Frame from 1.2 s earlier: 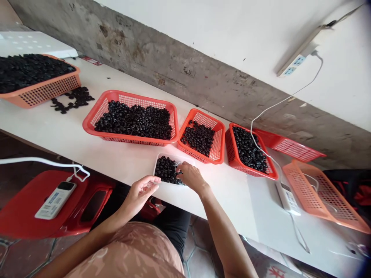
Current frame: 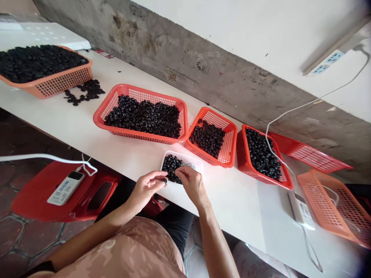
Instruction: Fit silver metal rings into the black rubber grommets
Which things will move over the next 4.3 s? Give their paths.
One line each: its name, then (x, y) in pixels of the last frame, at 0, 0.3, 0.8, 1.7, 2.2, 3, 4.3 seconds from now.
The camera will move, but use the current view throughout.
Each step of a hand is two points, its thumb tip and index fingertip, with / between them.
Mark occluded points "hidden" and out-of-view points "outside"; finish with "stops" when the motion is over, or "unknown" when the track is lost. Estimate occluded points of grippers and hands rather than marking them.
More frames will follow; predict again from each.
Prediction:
black rubber grommet: (165, 180) (166, 181) (171, 204) (170, 191) (169, 191) (169, 188) (171, 191)
left hand: (166, 183)/(168, 175) (167, 184)/(168, 174) (173, 206)/(176, 197) (172, 189)/(173, 190) (171, 189)/(171, 189) (169, 187)/(172, 189) (171, 191)/(172, 194)
right hand: (177, 171)/(175, 172) (174, 181)/(169, 184) (171, 208)/(173, 196) (187, 172)/(184, 171) (186, 172)/(184, 173) (172, 189)/(167, 186) (176, 192)/(170, 188)

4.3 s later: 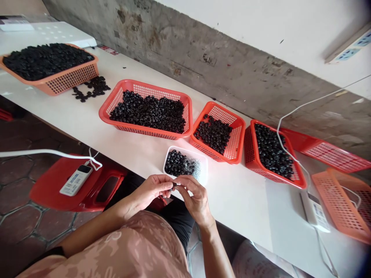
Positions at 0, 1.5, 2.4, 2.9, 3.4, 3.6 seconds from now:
black rubber grommet: (174, 185) (174, 180) (174, 182) (172, 184) (210, 156) hidden
left hand: (174, 185)/(176, 188) (176, 182)/(177, 181) (175, 183)/(178, 187) (175, 186)/(174, 194) (156, 178)/(158, 178) (144, 178)/(145, 176)
right hand: (179, 186)/(173, 182) (172, 185)/(171, 178) (170, 183)/(174, 186) (168, 190)/(171, 190) (202, 164)/(212, 152) (225, 163)/(222, 162)

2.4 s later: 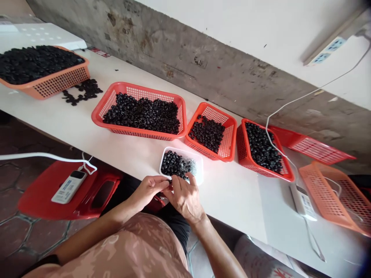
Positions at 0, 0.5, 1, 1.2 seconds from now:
black rubber grommet: (170, 182) (168, 184) (204, 155) hidden
left hand: (171, 183)/(175, 187) (171, 186)/(171, 194) (152, 179)/(154, 180) (140, 181)/(141, 179)
right hand: (167, 184)/(170, 187) (165, 190)/(168, 191) (197, 164)/(206, 151) (218, 162)/(216, 160)

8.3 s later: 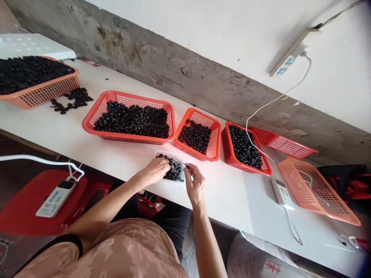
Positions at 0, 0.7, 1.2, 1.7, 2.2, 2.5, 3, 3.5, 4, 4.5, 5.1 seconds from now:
black rubber grommet: hidden hidden (169, 168) (172, 162) (172, 161) (170, 165) (170, 164) (165, 161) (153, 160) (159, 162) (164, 166)
left hand: (165, 171)/(167, 174) (165, 165)/(171, 164) (169, 169)/(169, 167) (169, 163)/(172, 164) (172, 160)/(171, 163) (172, 165)/(173, 163) (172, 165)/(170, 158) (164, 162)/(164, 158) (151, 159)/(152, 157) (159, 162)/(160, 162) (164, 166)/(165, 166)
right hand: (187, 169)/(185, 166) (176, 167)/(172, 165) (175, 163)/(173, 164) (173, 162)/(170, 165) (177, 164)/(174, 158) (176, 164)/(173, 162) (176, 166)/(171, 162) (177, 163)/(173, 160) (167, 166)/(161, 164) (165, 162)/(162, 161) (167, 166)/(160, 163)

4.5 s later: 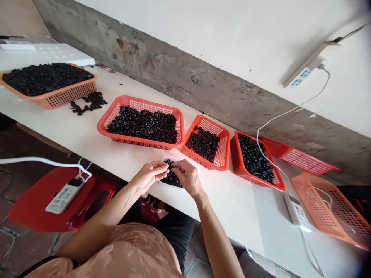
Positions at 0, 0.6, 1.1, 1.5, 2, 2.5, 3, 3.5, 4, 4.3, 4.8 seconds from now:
black rubber grommet: (168, 167) (172, 172) (173, 172) (173, 173) (171, 172) (173, 174) (172, 175) (171, 178) hidden hidden hidden
left hand: (168, 167)/(168, 167) (172, 172)/(174, 172) (174, 173)/(173, 163) (174, 174)/(172, 163) (174, 174)/(171, 164) (175, 174)/(173, 177) (174, 176)/(175, 179) (173, 177)/(176, 178) (168, 175)/(168, 173) (168, 176)/(168, 173) (172, 174)/(175, 170)
right hand: (173, 168)/(170, 166) (176, 172)/(169, 168) (180, 172)/(174, 170) (179, 172)/(172, 170) (170, 178)/(169, 167) (170, 176)/(170, 165) (168, 177)/(168, 171) (170, 183)/(166, 174) (189, 158)/(187, 159) (177, 173)/(176, 170) (173, 169)/(173, 177)

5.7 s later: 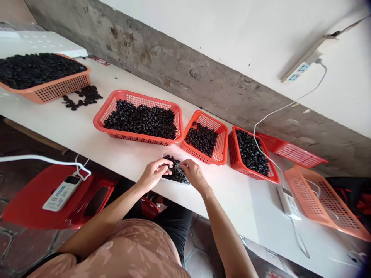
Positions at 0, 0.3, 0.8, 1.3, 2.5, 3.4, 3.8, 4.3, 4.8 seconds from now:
left hand: (170, 166)/(173, 166) (176, 168)/(178, 166) (176, 166)/(178, 163) (177, 171)/(177, 161) (169, 166)/(169, 166) (175, 169)/(175, 168) (174, 170)/(174, 173) (174, 170)/(174, 173) (174, 170)/(175, 163)
right hand: (182, 165)/(180, 167) (181, 166)/(180, 170) (181, 166)/(179, 168) (179, 170)/(176, 169) (176, 170)/(172, 170) (177, 168)/(176, 163) (176, 170)/(169, 165) (177, 170)/(170, 168) (180, 168)/(175, 167)

